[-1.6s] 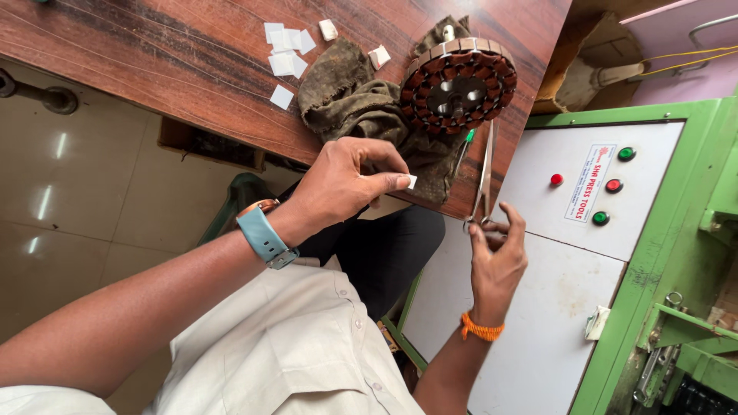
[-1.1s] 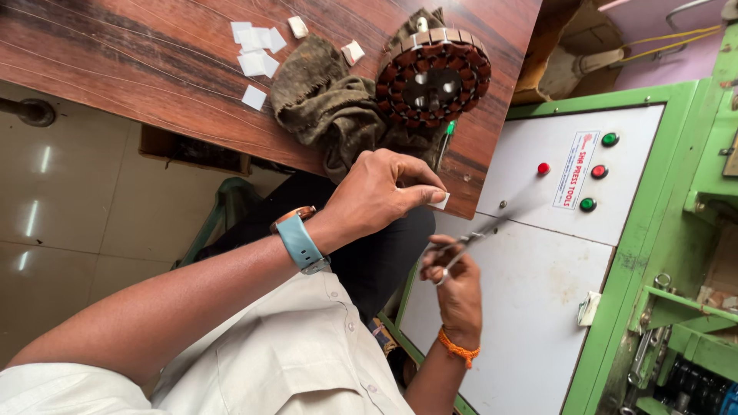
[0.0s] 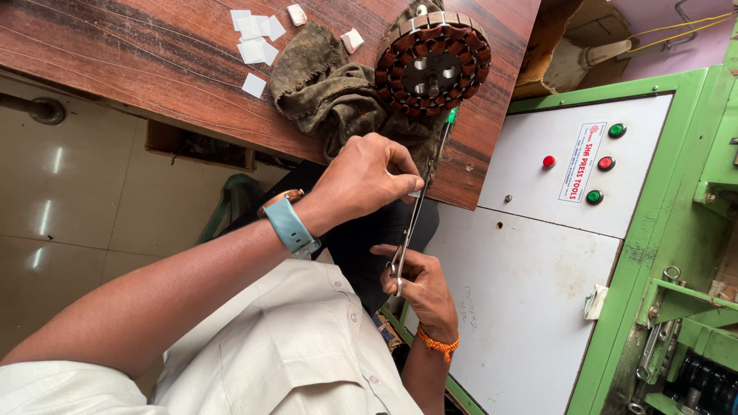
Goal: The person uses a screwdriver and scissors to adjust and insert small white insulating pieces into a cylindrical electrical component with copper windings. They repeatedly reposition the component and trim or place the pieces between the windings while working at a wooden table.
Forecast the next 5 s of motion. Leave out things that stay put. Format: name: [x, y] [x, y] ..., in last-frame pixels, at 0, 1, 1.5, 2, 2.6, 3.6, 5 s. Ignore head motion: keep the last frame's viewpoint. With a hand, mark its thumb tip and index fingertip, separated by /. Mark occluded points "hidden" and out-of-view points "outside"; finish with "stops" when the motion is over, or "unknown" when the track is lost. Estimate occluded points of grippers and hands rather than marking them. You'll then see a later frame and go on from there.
metal scissors: [409, 231] [471, 129] stops
small white insulating piece: [415, 191] [434, 187] [443, 167] [455, 158] [467, 151] [474, 157] hidden
left hand: [416, 180]/[413, 183] [425, 181]/[422, 180] [436, 167]/[433, 162] [450, 160]/[445, 163] [461, 162]/[459, 142] [467, 180]/[459, 167] [475, 177]/[467, 167]
right hand: [378, 285]/[375, 253] [481, 165]/[484, 139] [444, 172]/[455, 162] [458, 159]/[466, 159] [479, 145]/[473, 138] [468, 170]/[477, 165] [484, 167]/[487, 162]

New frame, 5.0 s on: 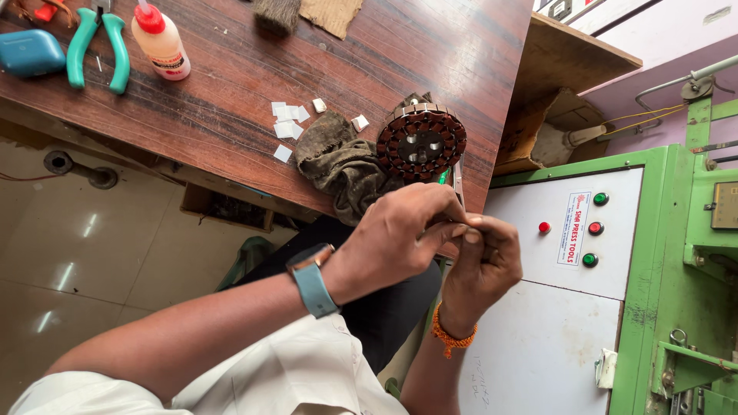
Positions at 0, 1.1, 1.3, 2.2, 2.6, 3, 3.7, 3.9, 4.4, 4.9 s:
round stator with copper windings: [421, 142] [436, 136] [427, 144] [434, 171] [435, 171] [435, 165] [423, 159] [431, 164] [444, 166] [443, 161]
small white insulating piece: hidden [474, 249] [482, 266] [461, 187] [459, 183] [458, 177] [451, 169] stops
left hand: [459, 229]/[452, 221] [444, 170]/[446, 121] [438, 140]/[437, 111] [439, 190]/[460, 154] [441, 183]/[460, 157] [440, 178]/[456, 158] [437, 168]/[444, 151] [447, 173]/[451, 149] [447, 180]/[449, 155] [451, 176]/[445, 155]
right hand: [471, 225]/[474, 221] [475, 260]/[474, 254] [483, 271]/[485, 265] [469, 188]/[474, 186] [466, 187]/[470, 183] [461, 182]/[467, 176] [455, 174]/[464, 166] [460, 179]/[464, 172] [461, 182]/[462, 176] [460, 182]/[458, 175]

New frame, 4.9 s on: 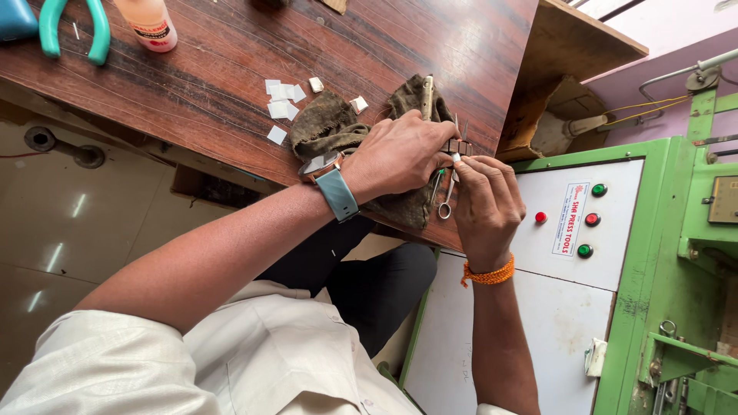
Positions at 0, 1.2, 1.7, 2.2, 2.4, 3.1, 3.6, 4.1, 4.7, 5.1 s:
round stator with copper windings: [444, 148] [434, 168] [426, 169] [415, 180] [413, 185] [420, 190] [420, 168] [392, 139] [425, 170] [416, 193]
small white insulating piece: [455, 157] [440, 178] [439, 183] [430, 195] [429, 200] hidden hidden hidden hidden hidden
green-handled screwdriver: [439, 174] [439, 174] [439, 174] [439, 174] [439, 174] [439, 174] [439, 174] [439, 174] [432, 189] [486, 221]
left hand: [452, 163]/[445, 141] [428, 187]/[438, 162] [435, 194]/[434, 152] [428, 203]/[421, 166] [428, 205]/[418, 172] [433, 209]/[420, 179] [428, 195]/[418, 138] [406, 164]/[386, 98] [409, 179]/[472, 146] [413, 211]/[441, 184]
right hand: [461, 169]/[459, 162] [438, 180]/[467, 157] [434, 186]/[461, 157] [428, 197]/[452, 171] [431, 201]/[452, 176] [439, 206]/[453, 186] [448, 212]/[457, 183] [504, 238]/[494, 222] [426, 170]/[450, 142] [504, 235]/[496, 222]

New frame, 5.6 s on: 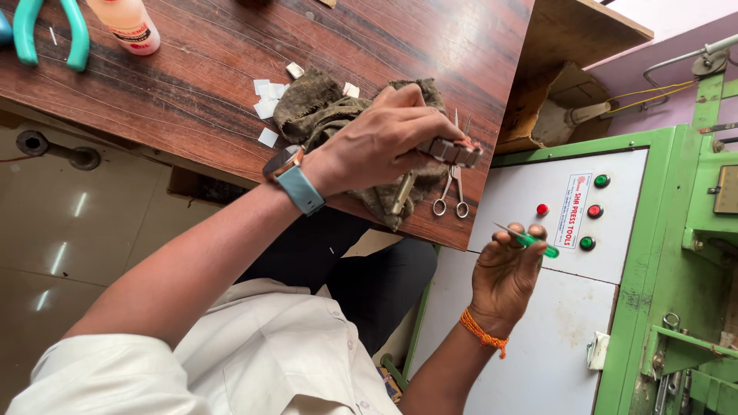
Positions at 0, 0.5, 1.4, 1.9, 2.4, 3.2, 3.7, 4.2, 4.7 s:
round stator with copper windings: [436, 146] [413, 146] [421, 150] [419, 150] [422, 152] [419, 147] [420, 152] [419, 155] [416, 149]
green-handled screwdriver: [527, 240] [479, 209] [467, 198] [477, 193] [476, 201] [509, 208] [533, 206] [537, 260] [500, 269]
left hand: [435, 166]/[457, 139] [411, 165]/[434, 137] [431, 173]/[445, 138] [432, 171]/[444, 143] [436, 175]/[449, 145] [428, 173]/[447, 122] [423, 172]/[433, 143] [420, 174]/[435, 142] [428, 177]/[429, 136]
right hand: [545, 249]/[534, 232] [466, 205]/[483, 197] [450, 181]/[457, 175] [459, 181]/[465, 171] [459, 185]/[469, 177] [502, 200]/[506, 188] [559, 213]/[524, 198] [553, 259]/[539, 249] [511, 262]/[519, 239]

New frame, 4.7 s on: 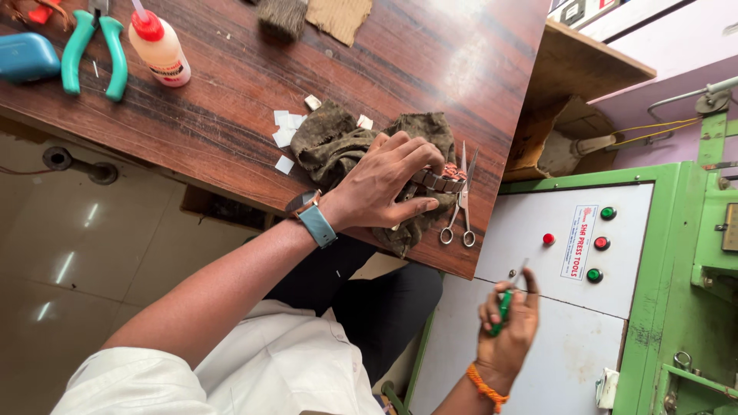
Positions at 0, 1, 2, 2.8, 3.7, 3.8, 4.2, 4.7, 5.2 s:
round stator with copper windings: [426, 179] [421, 169] [432, 177] [430, 176] [430, 183] [432, 186] [440, 188] [427, 179] [431, 184]
green-handled screwdriver: [506, 300] [442, 236] [445, 232] [458, 220] [515, 275] [506, 292] [466, 328] [528, 376] [478, 325]
left hand: [437, 207]/[438, 167] [415, 181]/[444, 151] [430, 183]/[456, 169] [427, 177]/[448, 170] [426, 197]/[451, 180] [425, 197]/[451, 176] [433, 199]/[456, 175] [415, 193]/[438, 165] [425, 202]/[442, 171]
right hand: [518, 292]/[526, 269] [449, 234]/[447, 214] [430, 226]/[448, 201] [438, 215]/[449, 196] [538, 272]/[522, 262] [518, 290]/[530, 282] [453, 342]/[483, 316] [530, 362]/[538, 372] [489, 341]/[479, 312]

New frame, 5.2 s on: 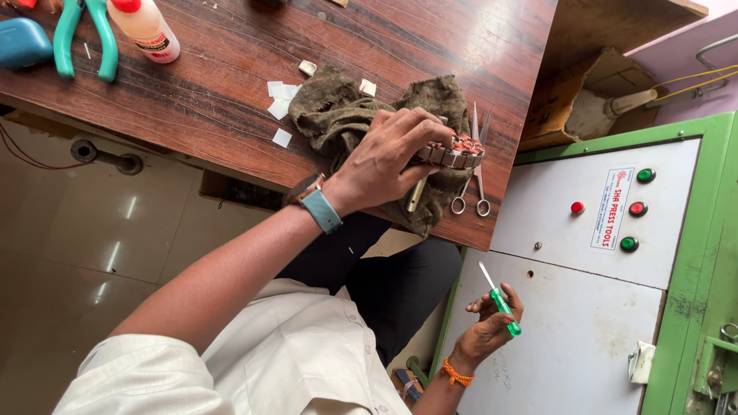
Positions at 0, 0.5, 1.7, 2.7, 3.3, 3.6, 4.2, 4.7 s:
round stator with copper windings: [441, 151] [447, 160] [461, 160] [460, 159] [458, 153] stops
green-handled screwdriver: [499, 300] [496, 298] [521, 317] [539, 197] [518, 205] [506, 195] [524, 197] [574, 204]
left hand: [436, 171]/[450, 136] [434, 160]/[465, 144] [451, 167]/[477, 146] [461, 164]/[490, 150] [447, 151]/[484, 143] [438, 150]/[480, 137] [440, 150]/[481, 141] [450, 171]/[475, 136]
right hand: [511, 316]/[501, 286] [511, 305]/[506, 298] [541, 334]/[521, 321] [538, 202]/[528, 179] [499, 193]/[506, 180] [492, 185]/[492, 168] [509, 182]/[510, 171] [591, 204]/[563, 183]

